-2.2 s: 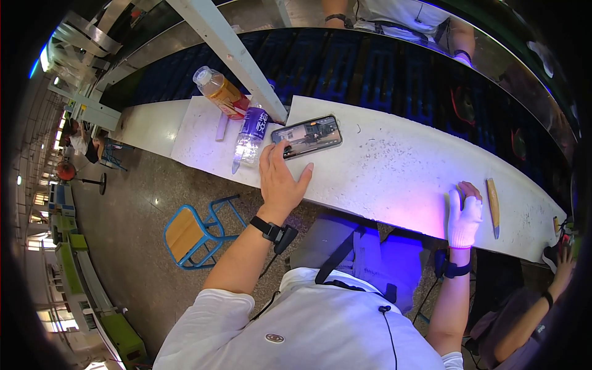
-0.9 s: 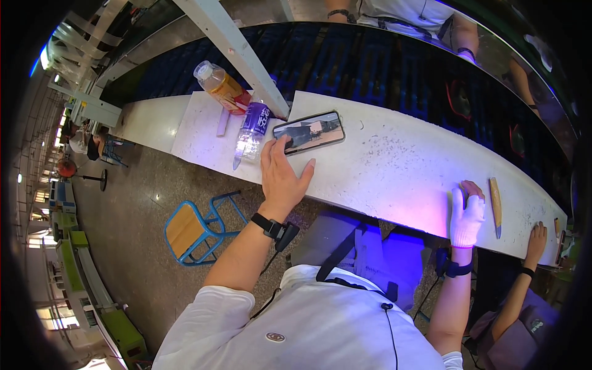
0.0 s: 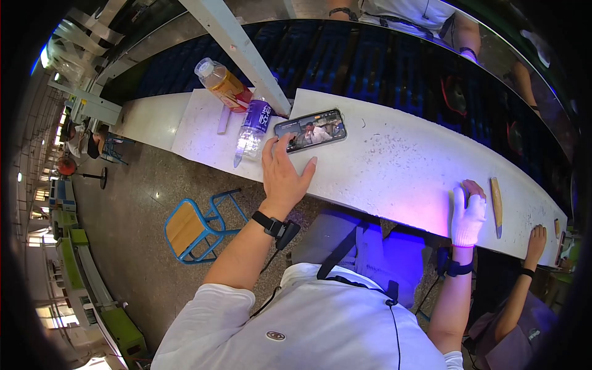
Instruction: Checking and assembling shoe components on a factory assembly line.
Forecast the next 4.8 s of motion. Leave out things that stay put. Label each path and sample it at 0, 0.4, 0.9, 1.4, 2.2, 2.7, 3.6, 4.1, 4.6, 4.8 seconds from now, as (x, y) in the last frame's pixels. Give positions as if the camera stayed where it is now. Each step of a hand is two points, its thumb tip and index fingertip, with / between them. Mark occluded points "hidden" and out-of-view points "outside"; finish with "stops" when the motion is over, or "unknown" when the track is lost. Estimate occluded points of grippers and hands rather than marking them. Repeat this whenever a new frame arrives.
left hand: (313, 162)/(288, 134) (312, 162)/(288, 134) (312, 162)/(285, 135) (312, 163)/(288, 135) (311, 162)/(286, 135) (310, 162)/(285, 135) (388, 183)/(384, 153) (389, 183)/(384, 154) unknown

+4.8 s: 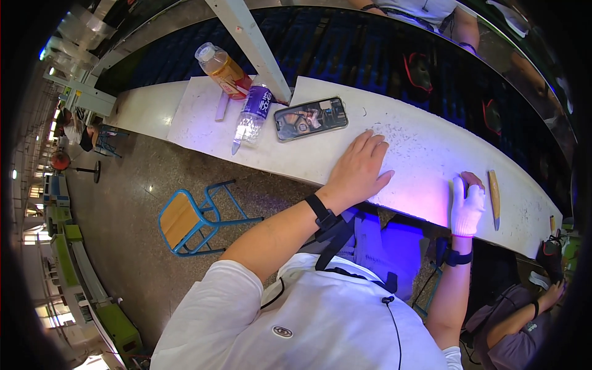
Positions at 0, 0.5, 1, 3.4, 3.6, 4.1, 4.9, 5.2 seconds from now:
black shoe upper with pink trim: (418, 72) (418, 72) (418, 72) (442, 167) (439, 162) (429, 149) (484, 231) (525, 302)
white and black shoe sole: (509, 18) (509, 18) (509, 18) (525, 36) (553, 115) (492, 239) (504, 237) (466, 271)

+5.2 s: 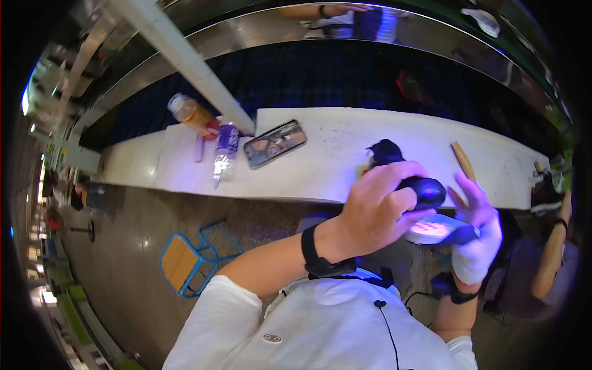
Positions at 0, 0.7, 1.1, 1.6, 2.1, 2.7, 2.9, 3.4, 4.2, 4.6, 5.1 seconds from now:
black shoe upper with pink trim: (407, 180) (401, 203) (398, 209) (377, 194) (347, 203) (323, 204) (324, 201) (375, 195) (418, 207) (422, 208) (411, 192)
white and black shoe sole: (439, 230) (403, 248) (395, 262) (374, 241) (338, 247) (325, 233) (329, 229) (385, 239) (417, 248) (422, 247) (416, 215)
left hand: (429, 212)/(412, 188) (397, 266)/(373, 240) (385, 284)/(373, 246) (360, 226)/(365, 203) (339, 264)/(333, 222) (308, 248)/(290, 191) (314, 234)/(291, 187) (353, 236)/(369, 185) (421, 255)/(415, 236) (425, 263)/(414, 234) (395, 214)/(402, 197)
right hand: (455, 238)/(472, 224) (396, 260)/(425, 242) (385, 269)/(419, 252) (360, 247)/(389, 228) (361, 235)/(372, 223) (344, 220)/(350, 214) (339, 219)/(345, 215) (371, 214)/(401, 193) (428, 283)/(453, 234) (434, 269)/(456, 243) (424, 230)/(437, 206)

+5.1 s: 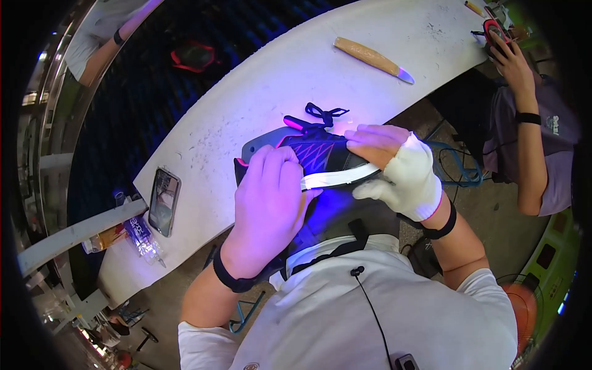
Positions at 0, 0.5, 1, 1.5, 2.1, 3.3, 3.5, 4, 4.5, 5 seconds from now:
black shoe upper with pink trim: (310, 155) (296, 138) (253, 196) (193, 200) (306, 172) (279, 146) hidden hidden hidden hidden
white and black shoe sole: (333, 179) (309, 168) (298, 186) (210, 158) (338, 134) (285, 198) hidden hidden hidden hidden
black shoe upper with pink trim: (193, 57) (193, 57) (193, 57) (193, 57) (193, 57) (193, 57) (193, 57) (193, 57) (170, 74) (226, 120)
left hand: (308, 192)/(296, 177) (271, 209)/(252, 155) (309, 226)/(213, 142) (241, 217)/(189, 177) (349, 202)/(263, 154) (232, 281)/(169, 187) (255, 245)/(201, 187) (254, 232)/(230, 214) (190, 66)/(167, 91) (210, 124)/(222, 103)
right hand: (358, 186)/(356, 148) (362, 134)/(362, 110) (269, 215)/(230, 140) (162, 107)/(160, 135) (340, 151)/(249, 90) (308, 167)/(295, 134) unknown

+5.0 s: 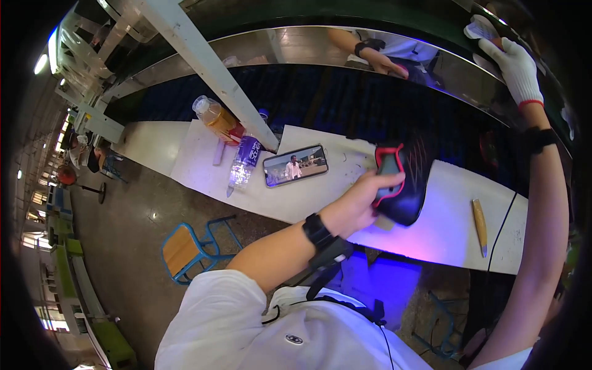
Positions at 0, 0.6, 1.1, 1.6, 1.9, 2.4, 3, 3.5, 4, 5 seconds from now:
black shoe upper with pink trim: (402, 180) (401, 204) (421, 224) (434, 263) (422, 284) (426, 291) (387, 265) (381, 266) (349, 251) (409, 266)
white and black shoe sole: (483, 30) (531, 206) (473, 272) (407, 286) (392, 303) (372, 317) (350, 292) (318, 294) (316, 275) (412, 298)
left hand: (401, 175)/(407, 168) (422, 218)/(419, 197) (439, 242)/(440, 202) (381, 290)/(386, 276) (379, 326)/(366, 297) (364, 338)/(363, 308) (329, 276)/(349, 270) (328, 323)/(335, 280) (301, 287)/(310, 231) (382, 289)/(398, 264)
right hand: (483, 39)/(485, 44) (532, 282)/(545, 279) (494, 305)/(502, 271) (410, 305)/(436, 286) (388, 317)/(422, 302) (371, 324)/(406, 314) (354, 287)/(381, 276) (348, 291)/(364, 281) (350, 260)/(359, 257) (404, 349)/(445, 291)

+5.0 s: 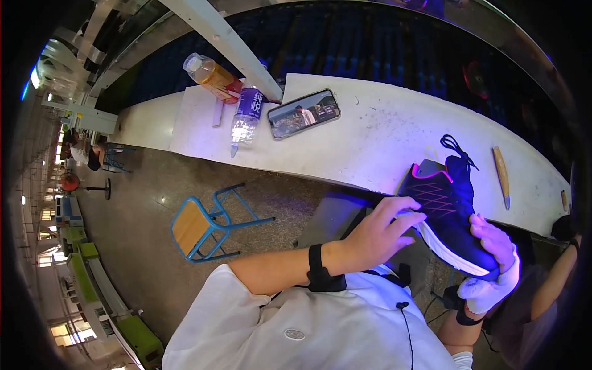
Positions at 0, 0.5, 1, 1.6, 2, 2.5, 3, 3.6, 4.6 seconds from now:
black shoe upper with pink trim: (447, 208) (446, 213) (448, 208) (439, 186) (432, 185) (397, 156) (469, 184) (440, 139) (462, 203)
white and black shoe sole: (444, 250) (440, 262) (445, 251) (439, 211) (432, 211) (439, 172) (499, 192) (464, 138) (458, 251)
left hand: (410, 242)/(428, 211) (439, 267)/(435, 251) (452, 276)/(449, 242) (409, 204)/(418, 186) (408, 209)/(418, 189) (410, 195)/(429, 126) (450, 227)/(457, 150) (440, 178)/(420, 117) (424, 288)/(478, 200)
right hand: (445, 309)/(482, 239) (435, 301)/(475, 241) (456, 291)/(488, 253) (454, 226)/(472, 208) (442, 229)/(456, 225) (483, 163)/(453, 163) (514, 202)/(479, 151) (477, 106)/(447, 95) (445, 247)/(485, 188)

